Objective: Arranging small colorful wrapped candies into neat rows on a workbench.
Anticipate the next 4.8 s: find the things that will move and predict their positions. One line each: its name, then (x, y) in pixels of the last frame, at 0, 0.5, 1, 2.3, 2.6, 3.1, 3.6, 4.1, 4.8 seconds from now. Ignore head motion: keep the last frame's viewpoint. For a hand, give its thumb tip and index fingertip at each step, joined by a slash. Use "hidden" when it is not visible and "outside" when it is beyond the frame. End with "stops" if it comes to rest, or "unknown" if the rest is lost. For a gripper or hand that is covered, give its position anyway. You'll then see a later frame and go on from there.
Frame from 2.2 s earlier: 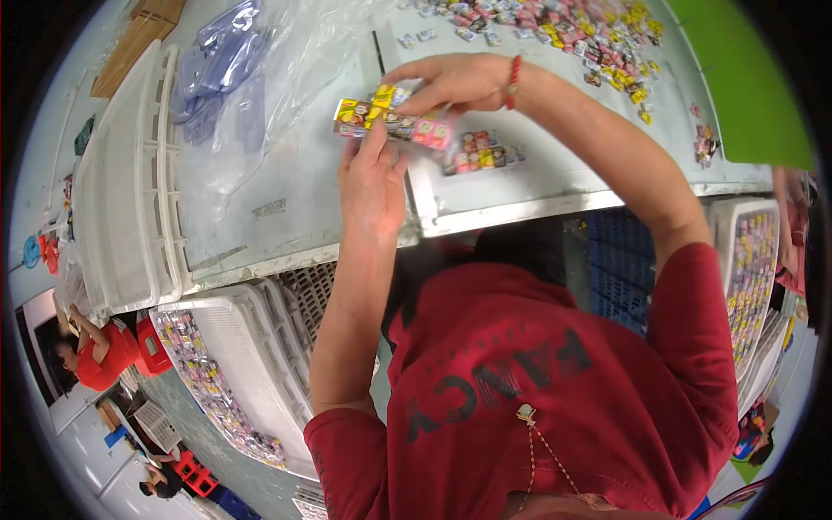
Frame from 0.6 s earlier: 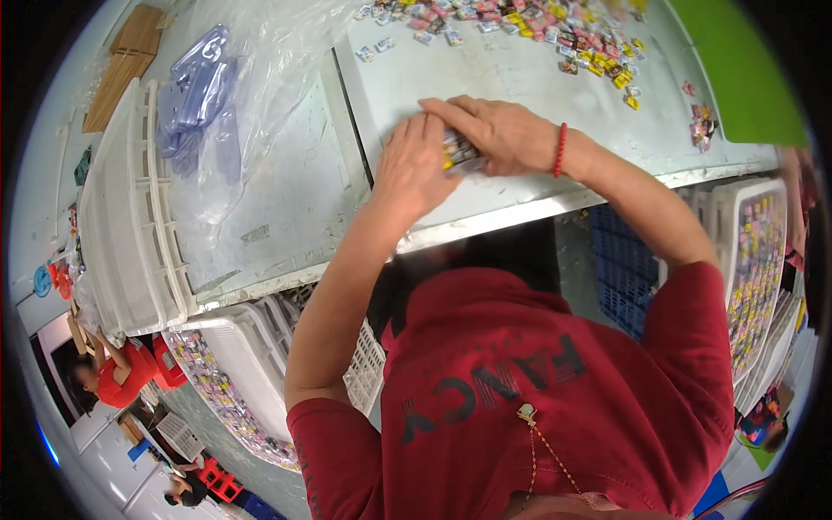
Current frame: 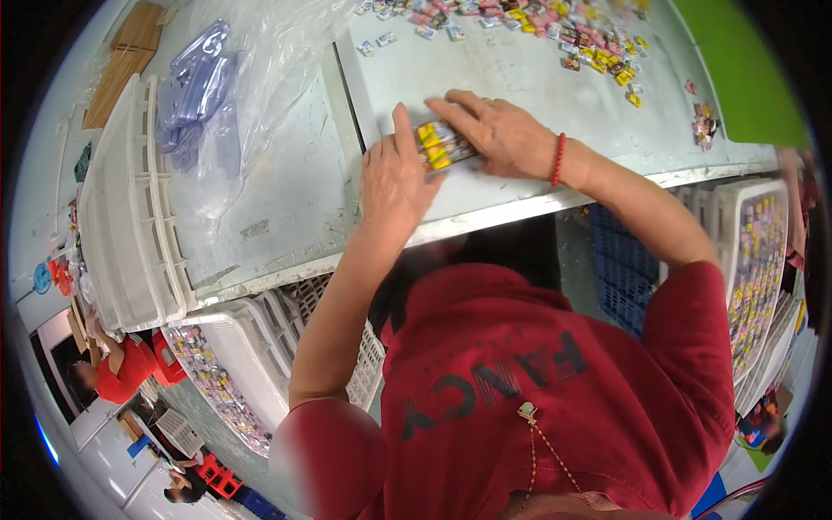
clear tray filled with candies: (443, 146) (445, 144) (447, 146) (312, 251) (252, 376) (301, 452) (307, 442) (305, 445) (305, 460)
left hand: (439, 178)/(397, 107) (429, 169)/(379, 111) (434, 172)/(452, 171) (314, 254)/(313, 229) (254, 371)/(253, 352) (304, 452)/(304, 445) (307, 445)/(309, 439) (305, 444)/(305, 443) (307, 457)/(306, 449)
right hand: (479, 161)/(431, 103) (483, 162)/(463, 90) (420, 120)/(433, 86) (289, 207)/(294, 193) (258, 251)/(259, 233) (279, 235)/(285, 218) (280, 233)/(291, 216) (298, 215)/(306, 201) (317, 226)/(309, 208)

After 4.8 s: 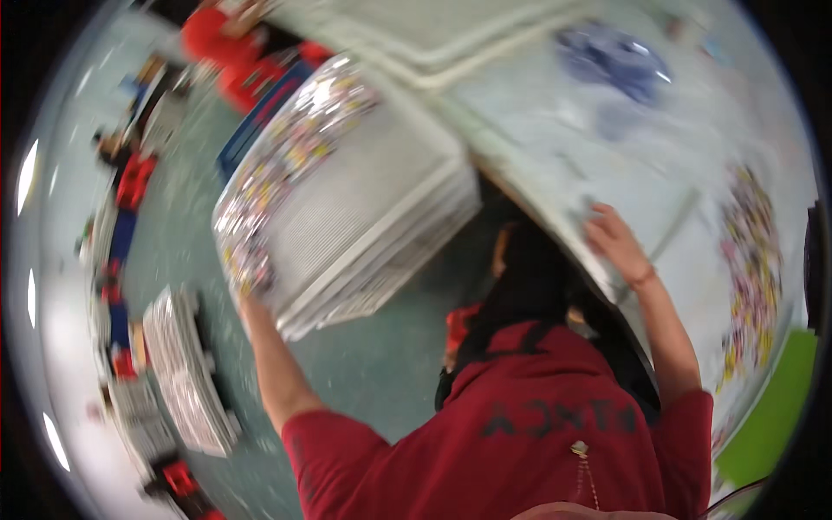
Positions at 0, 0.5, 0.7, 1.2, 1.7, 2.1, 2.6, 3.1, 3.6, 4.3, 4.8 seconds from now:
clear plastic blister tray: hidden hidden hidden hidden (601, 103) (636, 86) (673, 337) stops
left hand: (258, 265)/(264, 260) (592, 140)/(594, 130) (630, 141)/(625, 128) (615, 122)/(609, 120) (601, 102)/(590, 105) (636, 82)/(627, 80) (656, 335)/(669, 329) (700, 272)/(713, 269) (689, 275)/(702, 271) (690, 289)/(704, 285) (688, 264)/(696, 260)
right hand: (597, 228)/(597, 211) (604, 277)/(612, 257) (616, 291)/(623, 273) (614, 286)/(620, 273) (613, 282)/(621, 267) (671, 281)/(676, 271) (705, 265)/(718, 254) (716, 306)/(724, 297) (707, 295)/(716, 287) (701, 308)/(710, 298) (685, 315)/(696, 307)

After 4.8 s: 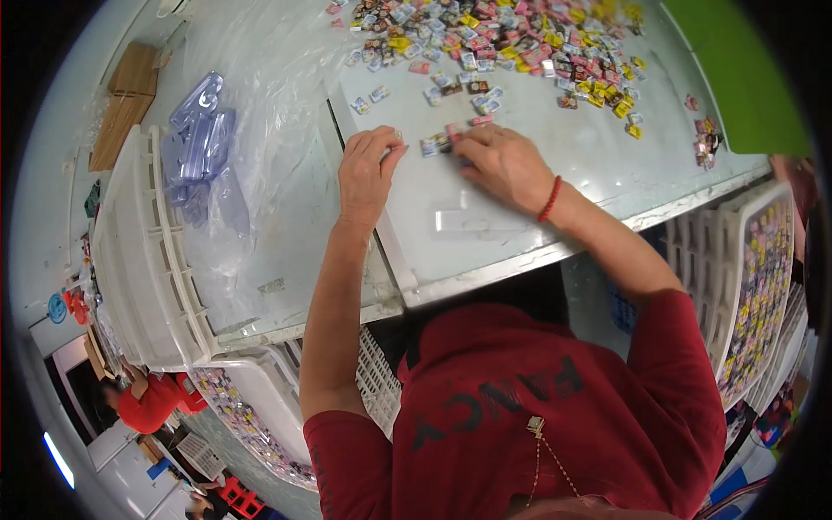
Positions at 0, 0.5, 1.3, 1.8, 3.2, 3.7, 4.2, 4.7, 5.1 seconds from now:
yellow wrapped candy: hidden hidden hidden hidden (518, 74) (463, 59) (406, 160) hidden hidden
yellow wrapped candy: hidden hidden hidden (576, 92) (517, 127) (503, 125) stops
left hand: (401, 152)/(396, 142) (441, 161)/(425, 127) (424, 96)/(423, 79) (514, 76)/(518, 63) (511, 78)/(517, 66) (471, 76)/(459, 53) (406, 172)/(396, 155) (458, 158)/(451, 123) (466, 146)/(462, 121)
right hand: (469, 171)/(463, 153) (473, 137)/(469, 121) (582, 93)/(579, 79) (583, 103)/(579, 86) (522, 137)/(519, 119) (498, 152)/(496, 117) (470, 150)/(459, 116) (515, 146)/(508, 114) (504, 142)/(499, 113)

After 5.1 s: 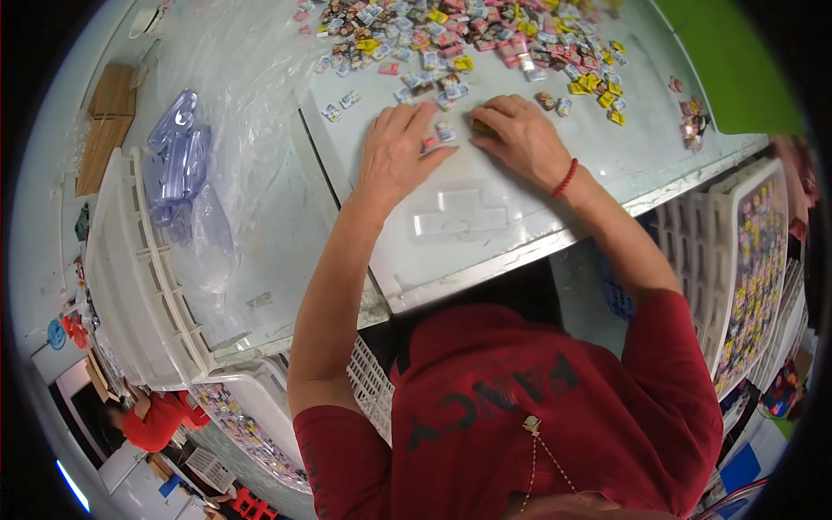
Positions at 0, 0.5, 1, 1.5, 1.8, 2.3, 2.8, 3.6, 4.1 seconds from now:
yellow wrapped candy: (479, 125) (479, 128) (465, 136) (457, 136) hidden hidden hidden hidden hidden
pale blue wrapped candy: (401, 152) (401, 152) (401, 152) (404, 150) (403, 150) (412, 147) (441, 221) hidden hidden
brown wrapped candy: (414, 146) (414, 146) (414, 146) (415, 144) (414, 145) (423, 142) (452, 216) (453, 209) hidden
pink wrapped candy: (429, 143) (427, 141) (424, 140) (428, 138) (429, 138) (434, 138) (465, 215) (467, 209) (468, 207)
left hand: (442, 147)/(436, 121) (442, 146)/(433, 124) (395, 186)/(373, 144) (390, 175)/(378, 145) (397, 170)/(386, 137) (410, 161)/(406, 138) (434, 228)/(433, 207) (439, 229)/(441, 209) (441, 226)/(444, 200)
right hand: (480, 139)/(474, 110) (485, 134)/(478, 114) (484, 148)/(462, 110) (470, 144)/(446, 120) (457, 144)/(433, 112) (440, 140)/(429, 121) (475, 217)/(467, 197) (483, 228)/(479, 206) (470, 263)/(478, 203)

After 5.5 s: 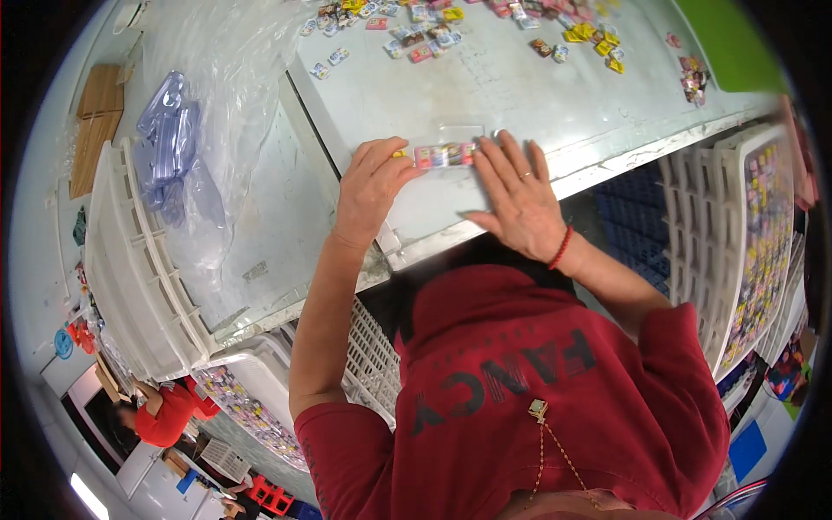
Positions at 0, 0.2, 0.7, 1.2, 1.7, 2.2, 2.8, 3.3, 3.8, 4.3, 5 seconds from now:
yellow wrapped candy: (398, 153) (401, 153) (395, 159) (520, 196) (502, 147) (495, 146) (503, 148) stops
brown wrapped candy: hidden hidden hidden hidden hidden hidden hidden (429, 36) (429, 36) (425, 33) (465, 42)
pink wrapped candy: (420, 55) (420, 55) (420, 55) (420, 55) (420, 55) (420, 55) (418, 55) (422, 71) (434, 66) (424, 72) hidden
left hand: (414, 171)/(408, 162) (422, 168)/(413, 160) (413, 168)/(403, 153) (496, 201)/(497, 174) (483, 177)/(492, 156) (484, 177)/(491, 154) (427, 90)/(424, 72) (427, 83)/(419, 66) (441, 75)/(431, 55) (439, 85)/(420, 64) (443, 67)/(438, 50)

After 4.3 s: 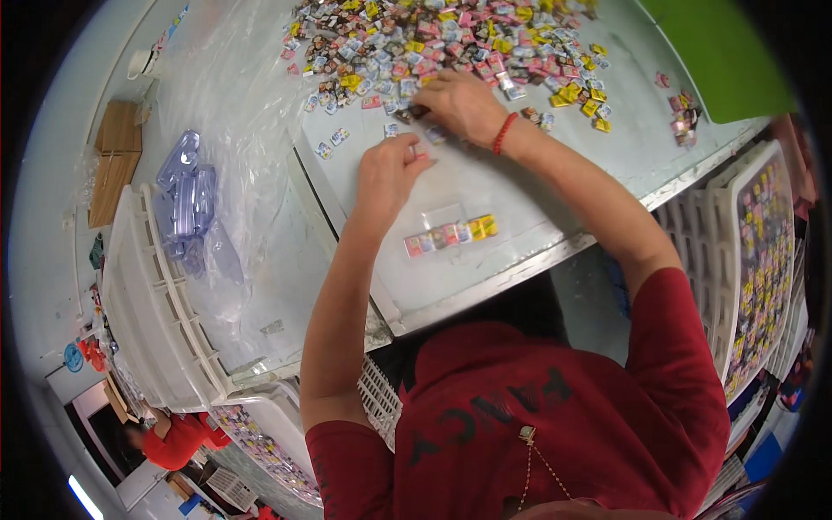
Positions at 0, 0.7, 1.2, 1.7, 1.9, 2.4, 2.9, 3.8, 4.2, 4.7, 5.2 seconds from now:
clear plastic blister tray: (449, 233) (449, 233) (449, 233) (457, 235) (458, 230) (454, 232) (441, 232) (309, 306) stops
clear plastic blister tray: hidden hidden hidden hidden hidden hidden hidden (221, 243) (228, 236) (222, 244) (415, 230)
yellow wrapped candy: (490, 225) (490, 225) (490, 225) (490, 225) (490, 225) (487, 222) (483, 220) (335, 292) stops
yellow wrapped candy: (476, 229) (476, 229) (476, 229) (476, 229) (476, 229) (474, 226) (473, 223) (328, 298) stops
pink wrapped candy: (412, 244) (412, 244) hidden hidden hidden hidden hidden (288, 324) stops
pale blue wrapped candy: (426, 240) (426, 240) hidden hidden hidden hidden (423, 245) (298, 318) hidden hidden hidden
brown wrapped candy: (438, 237) (438, 237) hidden hidden hidden hidden (434, 240) (306, 312) hidden hidden hidden
pink wrapped candy: (451, 234) (451, 234) hidden hidden hidden hidden (446, 234) (314, 306) hidden hidden hidden
pale blue wrapped candy: (463, 231) (463, 231) (463, 231) hidden hidden hidden (460, 227) (324, 298) hidden hidden hidden
brown wrapped candy: (419, 110) (456, 119) (464, 200) (459, 210) (458, 214) (458, 214) (451, 210) (309, 289) stops
pink wrapped candy: (420, 151) hidden hidden hidden hidden hidden (424, 225) (291, 304) stops
left hand: (434, 162)/(416, 140) (437, 144)/(432, 127) (438, 224)/(440, 207) (448, 236)/(447, 218) (462, 270)/(450, 217) (462, 270)/(443, 214) (438, 256)/(409, 218) (244, 244)/(238, 249) (245, 240)/(244, 246) (229, 250)/(230, 252) (410, 247)/(415, 235)
right hand: (429, 113)/(424, 103) (460, 123)/(446, 110) (475, 206)/(467, 194) (478, 224)/(465, 214) (493, 222)/(477, 205) (475, 281)/(472, 227) (501, 212)/(495, 186) (356, 279)/(345, 257) (363, 283)/(352, 265) (371, 290)/(357, 278) (456, 144)/(449, 121)

